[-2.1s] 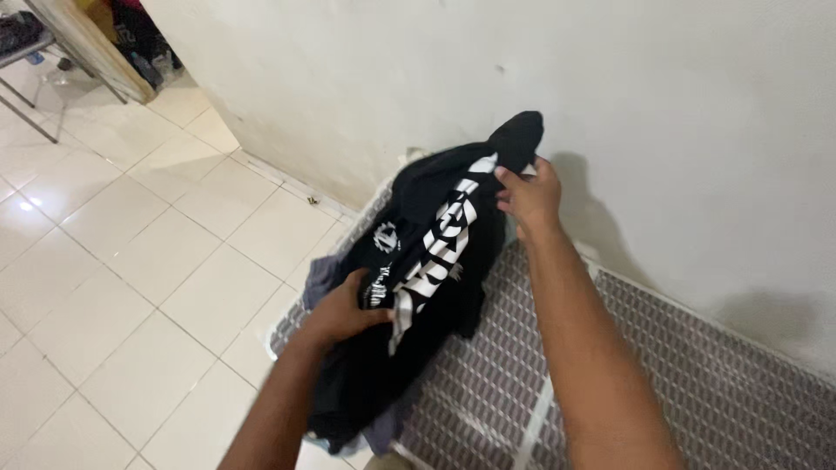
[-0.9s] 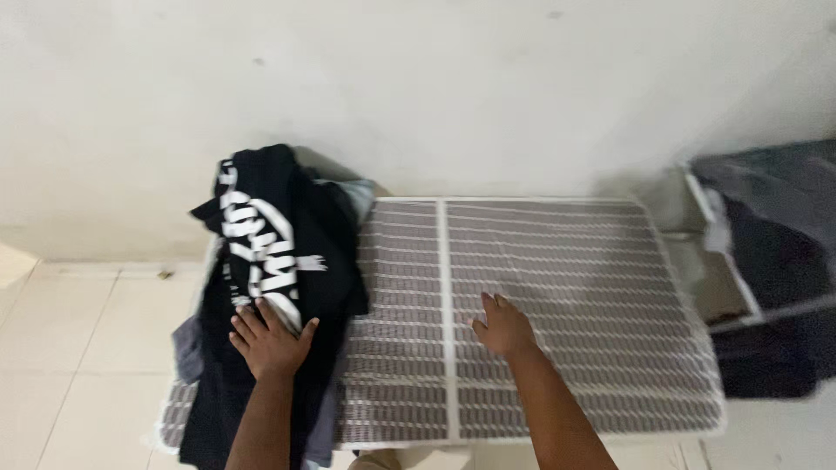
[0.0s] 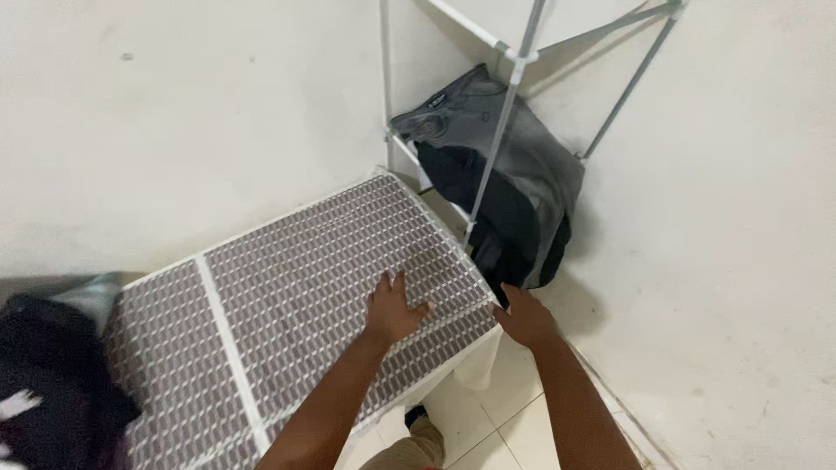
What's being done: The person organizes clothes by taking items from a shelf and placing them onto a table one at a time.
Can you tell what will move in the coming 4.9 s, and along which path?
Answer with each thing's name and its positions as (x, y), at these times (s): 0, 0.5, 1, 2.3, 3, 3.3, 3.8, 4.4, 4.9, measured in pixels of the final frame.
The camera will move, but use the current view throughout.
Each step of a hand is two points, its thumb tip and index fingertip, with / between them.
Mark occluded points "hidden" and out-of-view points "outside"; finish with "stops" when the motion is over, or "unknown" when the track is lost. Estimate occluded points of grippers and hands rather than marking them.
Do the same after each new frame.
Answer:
gray jeans: (509, 150) (509, 150) (509, 150) (515, 158) (545, 184) (560, 196) (586, 226) (623, 205) (694, 210)
left hand: (429, 305)/(397, 271) (473, 227)/(446, 199) (481, 225)/(449, 200) (521, 188)/(479, 178) (511, 162)/(488, 186) (524, 161)/(525, 157) (616, 162)/(629, 156) (647, 156)/(662, 150) (665, 186)/(678, 166)
right hand: (491, 307)/(507, 285) (490, 225)/(506, 197) (483, 211)/(491, 203) (545, 128)/(547, 130) (602, 167)/(605, 166) (615, 194)/(621, 186) (616, 223)/(631, 196) (637, 199)/(641, 176) (669, 177)/(672, 152)

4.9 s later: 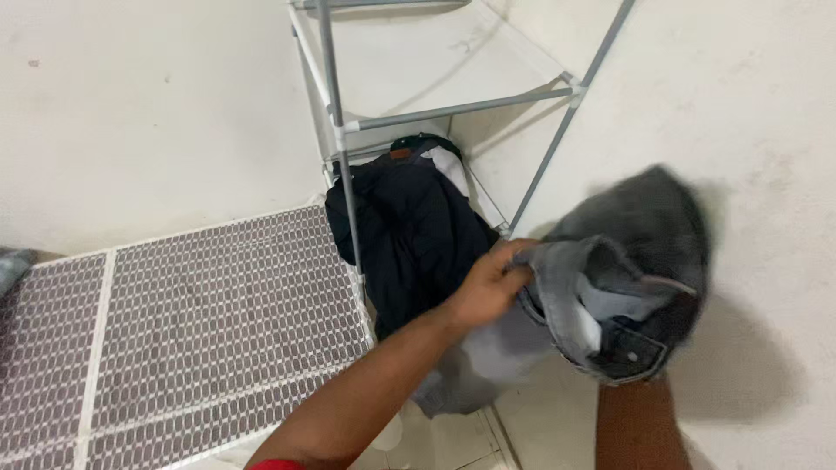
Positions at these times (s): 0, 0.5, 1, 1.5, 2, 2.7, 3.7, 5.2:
gray jeans: (575, 307) (555, 313) (475, 339) (296, 301) (132, 337) outside (14, 235) (14, 235)
left hand: (521, 273)/(540, 254) (533, 300)/(532, 259) (438, 283)/(449, 270) (193, 435)/(270, 397) outside outside outside (326, 330)/(318, 297)
right hand: (543, 264)/(562, 235) (573, 256)/(589, 229) (471, 345)/(479, 307) (182, 276)/(232, 202) (78, 212)/(125, 192) outside (76, 367)/(106, 334) (383, 324)/(403, 311)

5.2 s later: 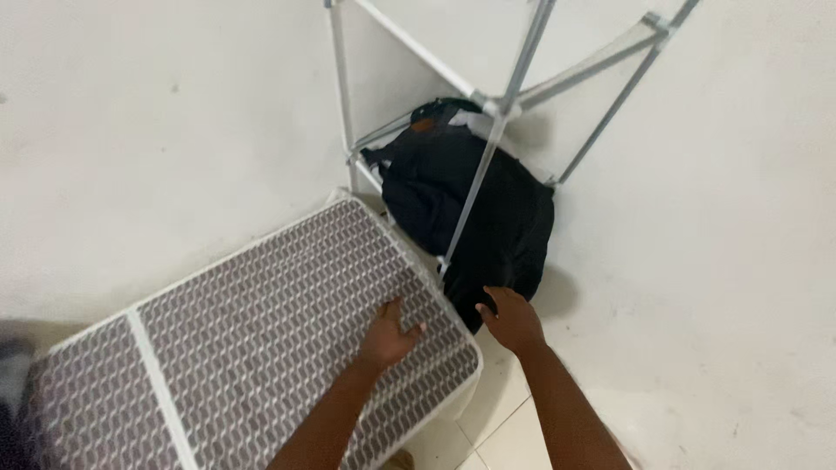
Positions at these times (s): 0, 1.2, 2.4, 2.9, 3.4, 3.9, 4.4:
black zippered pants: (477, 209) (500, 203) (559, 215) (603, 224) (629, 182) (520, 260) (339, 336)
left hand: (421, 326)/(395, 295) (513, 235)/(468, 223) (549, 201)/(503, 165) (592, 203)/(588, 197) (561, 240)/(565, 237) (479, 392)/(474, 359) outside
right hand: (480, 306)/(488, 288) (539, 184)/(536, 184) (577, 232)/(573, 225) (608, 221)/(604, 198) (649, 183)/(659, 146) (545, 174)/(565, 136) (334, 241)/(376, 205)

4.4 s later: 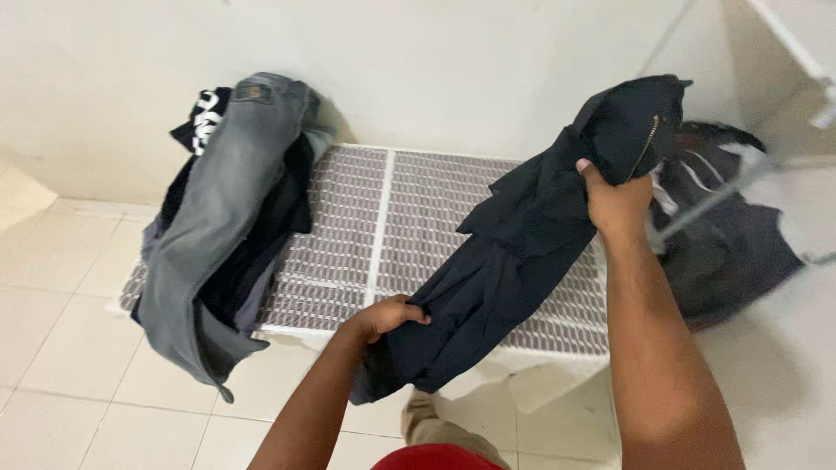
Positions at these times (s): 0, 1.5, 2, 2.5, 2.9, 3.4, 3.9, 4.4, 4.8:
black zippered pants: (522, 242) (272, 188) stops
dark gray pants with white pockets: (725, 228) (725, 228) (725, 228) (725, 228) (725, 228) (725, 228) outside outside outside
left hand: (428, 323)/(422, 314) (271, 228)/(232, 193) (264, 239)/(230, 199) (347, 243)/(318, 212) (544, 326)/(542, 293) (704, 298)/(706, 261) (721, 258)/(701, 235) (731, 242)/(685, 219) (739, 253)/(681, 255)
right hand: (581, 163)/(625, 161) (272, 136)/(298, 96) (347, 185)/(369, 165) (508, 319)/(527, 305) (632, 368)/(654, 358) (705, 310)/(707, 312) (724, 250)/(762, 236) (759, 259)/(757, 252) (790, 321)/(783, 322)

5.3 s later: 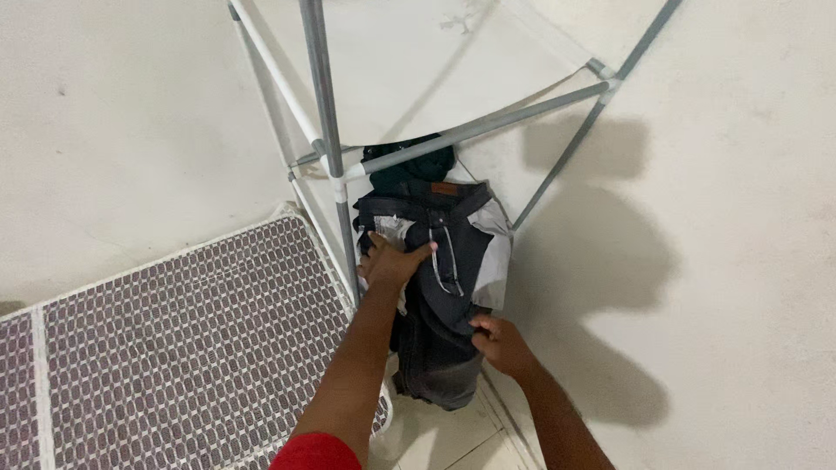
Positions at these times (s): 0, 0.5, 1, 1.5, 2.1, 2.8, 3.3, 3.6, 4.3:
dark gray pants with white pockets: (438, 281) (460, 271) (490, 270) (530, 251) (356, 379) outside outside outside outside
left hand: (434, 249)/(370, 234) (461, 284)/(454, 282) (520, 304)/(508, 270) (433, 304)/(483, 307) outside outside outside outside outside
right hand: (474, 337)/(472, 326) (468, 326)/(513, 272) (515, 284)/(514, 269) (589, 246)/(590, 243) (354, 324)/(372, 285) outside outside outside outside

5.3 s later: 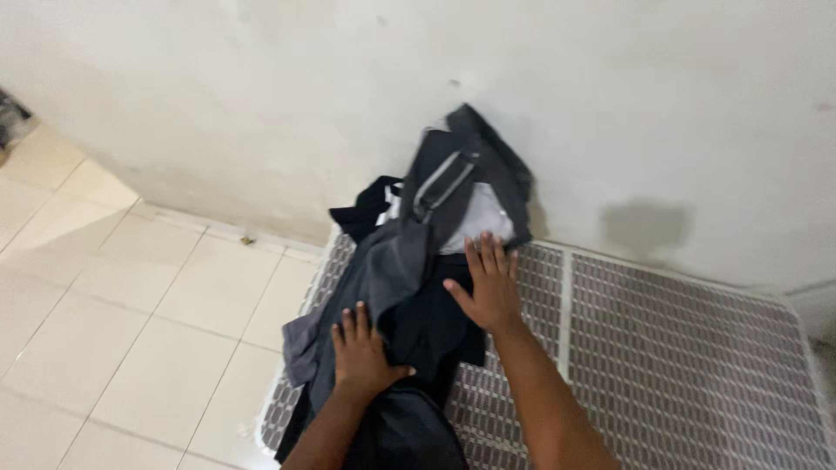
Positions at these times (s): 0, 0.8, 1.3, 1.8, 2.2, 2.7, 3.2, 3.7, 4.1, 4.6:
left hand: (411, 376)/(371, 320) outside/(609, 441) outside outside outside outside outside outside outside outside
right hand: (447, 282)/(470, 239) outside outside outside outside outside outside outside outside outside

